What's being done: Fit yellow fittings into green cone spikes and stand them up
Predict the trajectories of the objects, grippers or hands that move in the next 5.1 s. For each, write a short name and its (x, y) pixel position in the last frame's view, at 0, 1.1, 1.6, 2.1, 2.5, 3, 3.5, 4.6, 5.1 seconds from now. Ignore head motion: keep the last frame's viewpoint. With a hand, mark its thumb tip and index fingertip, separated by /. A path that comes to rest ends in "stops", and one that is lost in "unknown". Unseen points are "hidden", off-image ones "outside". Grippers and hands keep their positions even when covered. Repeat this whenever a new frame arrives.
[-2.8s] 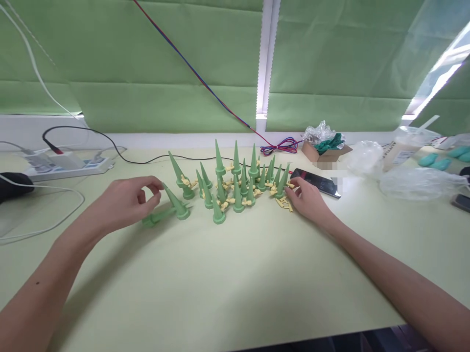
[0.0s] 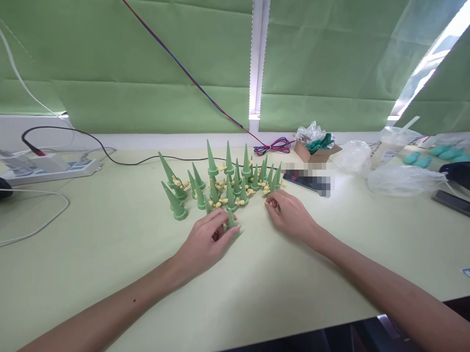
green cone spike: (231, 222) (231, 222) (229, 219) (232, 224) (233, 230) stops
small yellow fitting: (267, 202) (252, 219) (248, 218) (244, 225) (243, 228) (245, 233) (243, 231) stops
left hand: (237, 227)/(229, 237) (234, 225)/(230, 234) (232, 223)/(234, 224) (235, 228)/(233, 233) (236, 234)/(241, 229) (239, 237)/(241, 232) (239, 237)/(242, 237) (234, 230)/(238, 236) (236, 233)/(243, 229)
right hand: (270, 204)/(268, 207) (254, 220)/(246, 221) (254, 221)/(245, 219) (250, 227)/(242, 226) (249, 230)/(242, 230) (250, 229)/(244, 233) (249, 229)/(244, 233) (249, 233)/(242, 233) (249, 235)/(242, 234)

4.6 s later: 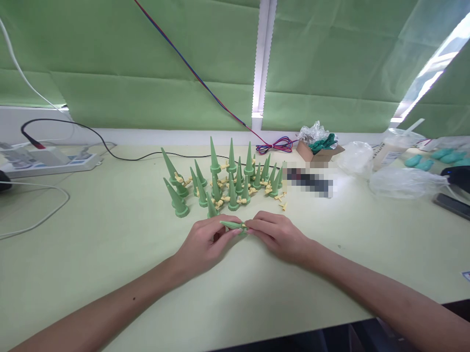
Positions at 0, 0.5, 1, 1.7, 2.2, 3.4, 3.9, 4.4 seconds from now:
green cone spike: (234, 226) (235, 228) (235, 230) (240, 239) (232, 225) (235, 227) (240, 217) (239, 231)
small yellow fitting: (246, 227) (246, 227) (248, 228) (249, 235) (245, 221) (248, 223) (252, 219) (251, 224)
left hand: (237, 228)/(240, 234) (238, 231)/(245, 227) (237, 233)/(246, 227) (237, 241)/(245, 236) (233, 229)/(240, 226) (234, 230)/(244, 224) (231, 226)/(234, 219) (234, 224)/(224, 247)
right hand: (252, 231)/(244, 231) (252, 233)/(244, 232) (252, 232)/(245, 232) (250, 230)/(248, 235) (250, 227)/(245, 223) (249, 227)/(250, 230) (254, 222)/(254, 227) (253, 227)/(252, 230)

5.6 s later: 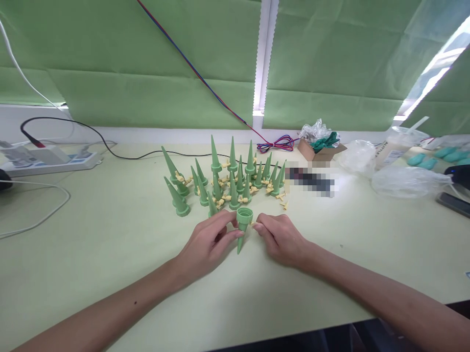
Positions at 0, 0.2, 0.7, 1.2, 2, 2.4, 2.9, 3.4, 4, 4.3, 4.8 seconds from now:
left hand: (239, 230)/(238, 229) (236, 227)/(238, 220) (238, 224)/(228, 240) (241, 227)/(233, 239) (238, 227)/(238, 231) (240, 231)/(241, 233) (236, 224)/(242, 223) (236, 221)/(228, 247) (243, 236)/(236, 247) (239, 232)/(238, 239) (238, 233)/(239, 239)
right hand: (256, 224)/(263, 236) (259, 221)/(262, 231) (254, 229)/(254, 232) (252, 233)/(259, 240) (250, 229)/(252, 228) (256, 230)/(257, 237) (255, 224)/(258, 230) (253, 228)/(256, 231) (257, 228)/(256, 231) (256, 225)/(254, 228) (256, 231)/(253, 232)

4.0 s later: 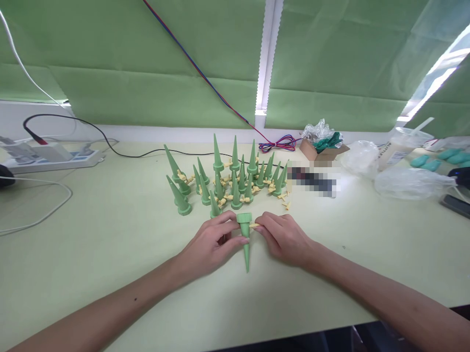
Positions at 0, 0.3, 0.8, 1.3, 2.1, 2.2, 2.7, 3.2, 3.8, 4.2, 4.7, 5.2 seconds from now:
green cone spike: (245, 232) (244, 224) (245, 224) (244, 228) (244, 220) (242, 224) (242, 228) (245, 223) (244, 218) (242, 220) (243, 226) (246, 232)
left hand: (245, 235)/(237, 246) (241, 231)/(240, 239) (241, 233)/(241, 239) (236, 229)/(247, 228) (232, 221)/(232, 234) (229, 217)/(228, 240) (239, 219)/(227, 243) (242, 230)/(243, 226) (238, 226)/(238, 225) (235, 215)/(241, 242) (241, 222)/(229, 246) (245, 231)/(238, 240)

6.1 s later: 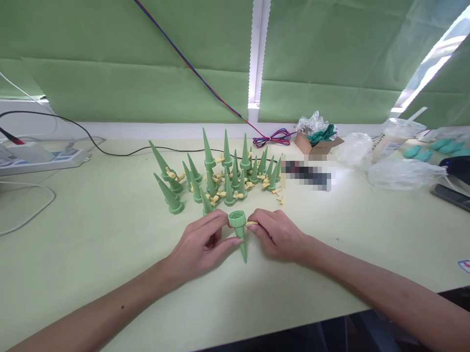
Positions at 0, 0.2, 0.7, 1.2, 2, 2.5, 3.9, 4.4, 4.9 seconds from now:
green cone spike: (239, 229) (240, 229) (240, 229) (239, 228) (234, 220) (233, 226) (237, 216) (234, 223) (238, 233)
left hand: (237, 237)/(220, 245) (236, 238)/(221, 246) (236, 239)/(226, 244) (229, 232)/(241, 221) (224, 213)/(217, 236) (230, 218)/(217, 238) (223, 214)/(225, 240) (230, 218)/(226, 243) (238, 234)/(232, 234)
right hand: (252, 226)/(252, 232) (252, 226)/(252, 233) (253, 227)/(254, 235) (255, 231)/(255, 238) (250, 221)/(245, 220) (248, 227)/(243, 226) (251, 220)/(248, 220) (250, 228)/(244, 224) (252, 227)/(247, 227)

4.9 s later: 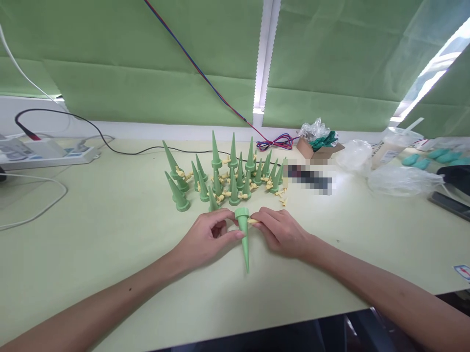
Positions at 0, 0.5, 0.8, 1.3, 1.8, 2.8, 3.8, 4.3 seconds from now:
green cone spike: (244, 230) (244, 226) (247, 219) (245, 222) (244, 220) (242, 226) (243, 220) (246, 231)
left hand: (243, 230)/(238, 231) (245, 234)/(243, 220) (245, 233)/(246, 217) (236, 226)/(241, 222) (237, 210)/(234, 237) (245, 234)/(240, 229) (241, 213)/(238, 241) (249, 229)/(240, 236)

